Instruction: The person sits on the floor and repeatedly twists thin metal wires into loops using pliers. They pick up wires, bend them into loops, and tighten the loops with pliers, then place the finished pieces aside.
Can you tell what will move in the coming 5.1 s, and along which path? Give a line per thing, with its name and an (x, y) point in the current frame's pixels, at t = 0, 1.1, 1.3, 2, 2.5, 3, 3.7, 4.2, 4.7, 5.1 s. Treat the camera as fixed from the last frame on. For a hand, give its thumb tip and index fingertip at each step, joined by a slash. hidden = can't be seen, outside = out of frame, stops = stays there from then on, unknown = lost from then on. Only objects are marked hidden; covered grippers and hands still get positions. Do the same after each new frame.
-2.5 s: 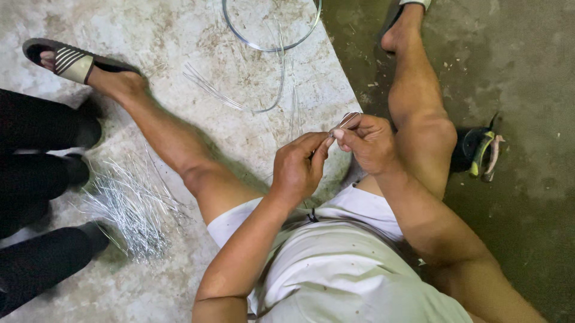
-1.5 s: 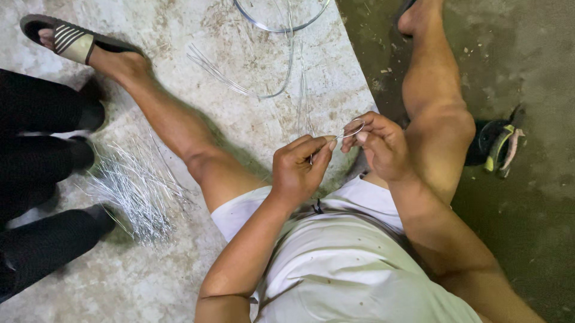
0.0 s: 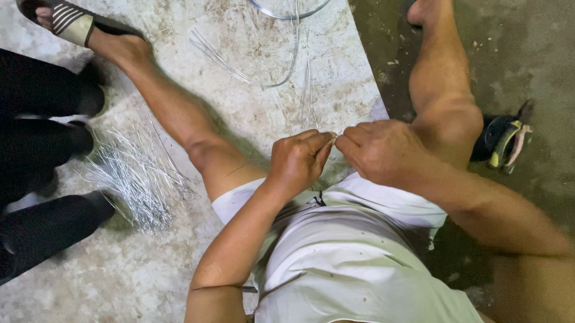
bunch of thin silver wires with looped end: (332, 137) (337, 138) (337, 142) (334, 144) (330, 144) (336, 161) (330, 142) (329, 143) (333, 148) (336, 152)
left hand: (330, 143)/(333, 139) (334, 143)/(334, 137) (329, 151)/(334, 143) (328, 148)/(330, 140) (322, 150)/(328, 141) (333, 167)/(336, 162) (324, 146)/(327, 141) (317, 155)/(325, 143) (328, 155)/(329, 151) (329, 167)/(333, 158)
right hand: (349, 151)/(349, 148) (347, 149)/(348, 149) (351, 153)/(358, 150) (347, 152)/(344, 156) (337, 155)/(343, 154) (341, 157)/(344, 161) (341, 147)/(337, 153) (339, 150)/(336, 157) (340, 158)/(340, 143) (343, 152)/(344, 159)

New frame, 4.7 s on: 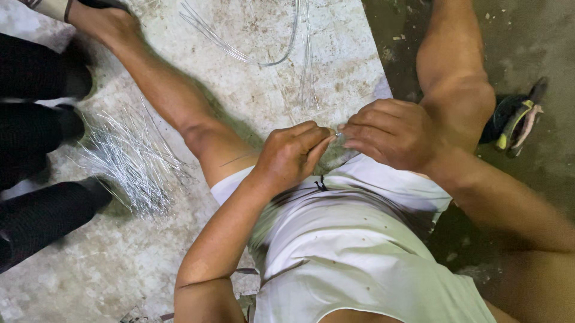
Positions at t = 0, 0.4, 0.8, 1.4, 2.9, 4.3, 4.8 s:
bunch of thin silver wires with looped end: (334, 134) (337, 137) (336, 138) (335, 140) (338, 163) (354, 68) (351, 66)
pliers with yellow-green and pink handles: (521, 119) (521, 119) (521, 119) (521, 119) (521, 119) (527, 107) (540, 109)
left hand: (329, 141)/(329, 136) (329, 153)/(334, 144) (323, 154)/(329, 142) (327, 152)/(329, 144) (320, 178)/(334, 163) (329, 124)/(328, 117) (323, 124)/(320, 115)
right hand: (341, 144)/(341, 128) (345, 137)/(346, 144) (354, 132)/(347, 131) (344, 143)/(349, 137) (353, 169)/(357, 161) (499, 114)/(559, 105) (528, 121)/(533, 127)

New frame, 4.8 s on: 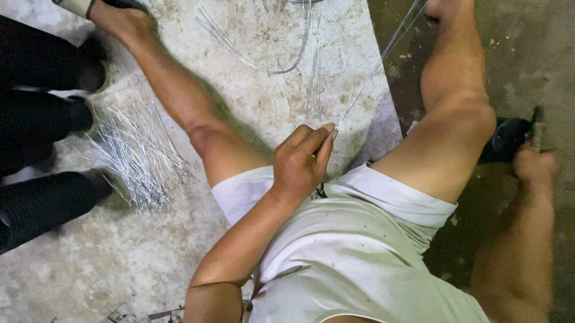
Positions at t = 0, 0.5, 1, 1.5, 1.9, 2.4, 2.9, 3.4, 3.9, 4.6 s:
bunch of thin silver wires with looped end: (367, 81) (363, 77) (359, 81) (360, 86) (358, 84) (364, 87) (366, 94) (376, 93) (376, 90) (380, 99)
pliers with yellow-green and pink handles: (536, 135) (407, 151) (364, 160) (363, 159) (364, 161) (367, 163) (361, 164) stops
left hand: (333, 135)/(331, 126) (326, 133)/(323, 128) (320, 136)/(319, 131) (317, 139)/(321, 127) (321, 137)/(321, 132) (324, 141)/(324, 136) (325, 142)/(326, 142) (328, 143)/(332, 144) stops
right hand: (524, 146)/(529, 152) (407, 173)/(400, 161) (375, 177)/(375, 173) (372, 178)/(373, 171) (373, 178)/(375, 168) (372, 185)/(362, 171) (368, 185)/(359, 175) (368, 186)/(363, 177) (368, 182)/(365, 172) (365, 181)/(360, 168)

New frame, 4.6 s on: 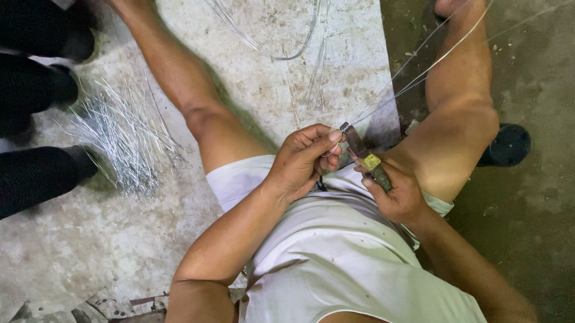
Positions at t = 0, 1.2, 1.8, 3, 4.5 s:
bunch of thin silver wires with looped end: (390, 97) (390, 94) (379, 92) (382, 86) (372, 89)
left hand: (334, 135)/(339, 141) (342, 139)/(346, 140) (332, 140)/(331, 134) (335, 145)/(339, 143) (333, 148)/(338, 151)
right hand: (366, 178)/(361, 166) (367, 179)/(366, 173) (365, 178)/(364, 172) (373, 182)/(364, 169) (369, 188)/(362, 177)

